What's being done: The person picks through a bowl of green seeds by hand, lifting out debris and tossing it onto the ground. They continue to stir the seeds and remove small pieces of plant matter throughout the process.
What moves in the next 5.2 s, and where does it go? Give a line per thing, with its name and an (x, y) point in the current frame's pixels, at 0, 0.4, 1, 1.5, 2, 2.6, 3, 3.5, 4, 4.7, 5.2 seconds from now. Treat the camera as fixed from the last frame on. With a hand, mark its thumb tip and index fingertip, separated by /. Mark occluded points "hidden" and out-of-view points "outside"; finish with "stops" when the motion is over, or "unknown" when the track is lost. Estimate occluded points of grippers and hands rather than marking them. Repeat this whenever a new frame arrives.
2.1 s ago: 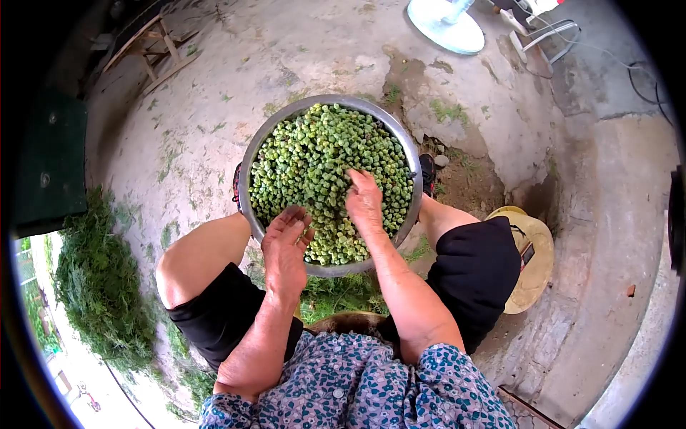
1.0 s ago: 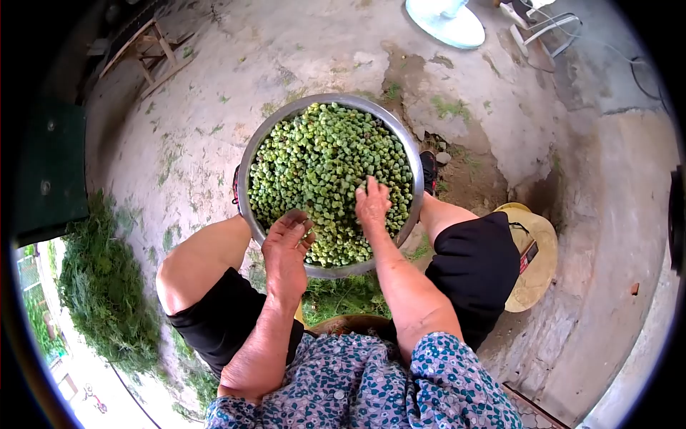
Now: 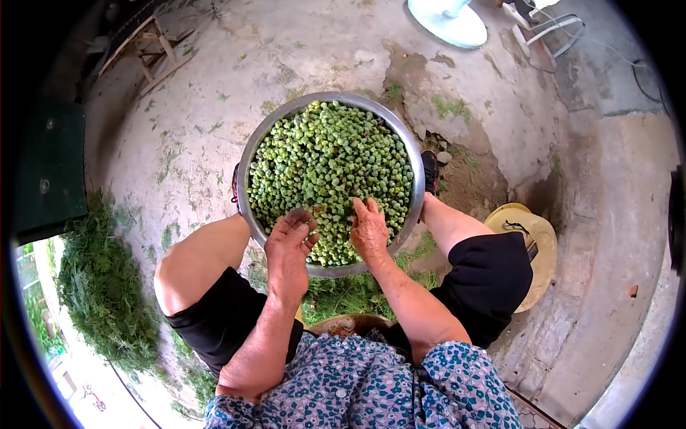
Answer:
small green plant scrap: hidden hidden hidden (351, 234) (354, 274) hidden hidden hidden hidden hidden hidden
left hand: (305, 225)/(302, 213) (309, 226)/(308, 213) (312, 227)/(313, 215) (325, 236)/(331, 223) (347, 274)/(354, 263) (319, 262)/(319, 254) (336, 250)/(340, 236) (334, 250)/(334, 225) (307, 233)/(304, 200) (165, 167)/(172, 158) (164, 153)/(174, 143)
right hand: (361, 218)/(357, 204) (409, 192)/(415, 196) (407, 189)/(408, 190) (359, 242)/(359, 239) (362, 282)/(363, 282) (391, 302)/(392, 298) (379, 309)/(378, 306) (375, 309)/(370, 305) (371, 308)/(368, 302) (380, 268)/(375, 257) (363, 250)/(392, 231)

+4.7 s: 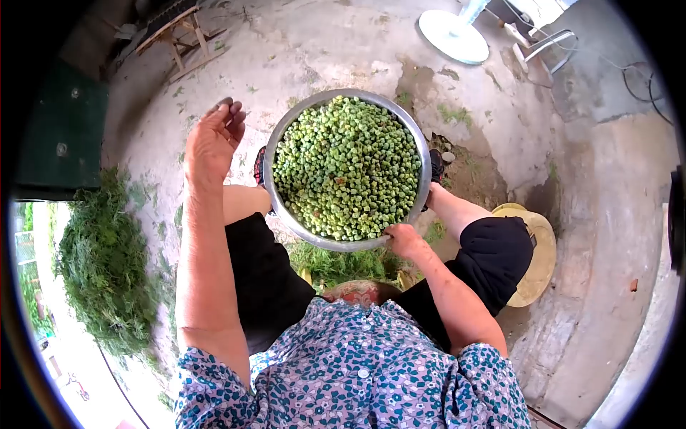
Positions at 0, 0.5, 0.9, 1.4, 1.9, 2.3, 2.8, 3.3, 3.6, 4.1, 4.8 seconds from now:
dark bit of plant debris: hidden hidden hidden hidden hidden hidden hidden (357, 203) (358, 202) (365, 174) hidden
left hand: (223, 108)/(230, 103) (229, 93)/(236, 90) (232, 92)/(240, 89) (239, 88)/(246, 86) (242, 87)/(249, 85) (278, 75)/(285, 74) (288, 62)/(294, 63) (295, 71)/(299, 70) (318, 81)/(322, 80) (351, 130)/(351, 120) (358, 165)/(370, 160)
right hand: (391, 241)/(387, 232) (375, 228)/(402, 214) (368, 210)/(393, 200) (351, 179)/(366, 161) (381, 156)/(384, 143) (396, 207)/(407, 181) (379, 185)/(388, 165) (352, 206)/(358, 199) (355, 201)/(357, 197) (367, 161)/(365, 161) (379, 215)/(377, 213)

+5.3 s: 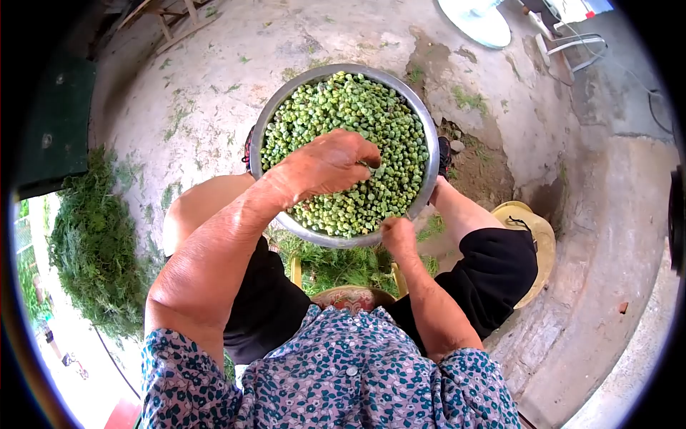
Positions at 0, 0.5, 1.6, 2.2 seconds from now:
left hand: (366, 174)/(375, 163) (366, 158)/(369, 147) (353, 148)/(359, 133) (352, 138)/(358, 124)
right hand: (386, 226)/(386, 220) (366, 203)/(370, 182) (434, 229)/(440, 224) (385, 156)/(391, 156)

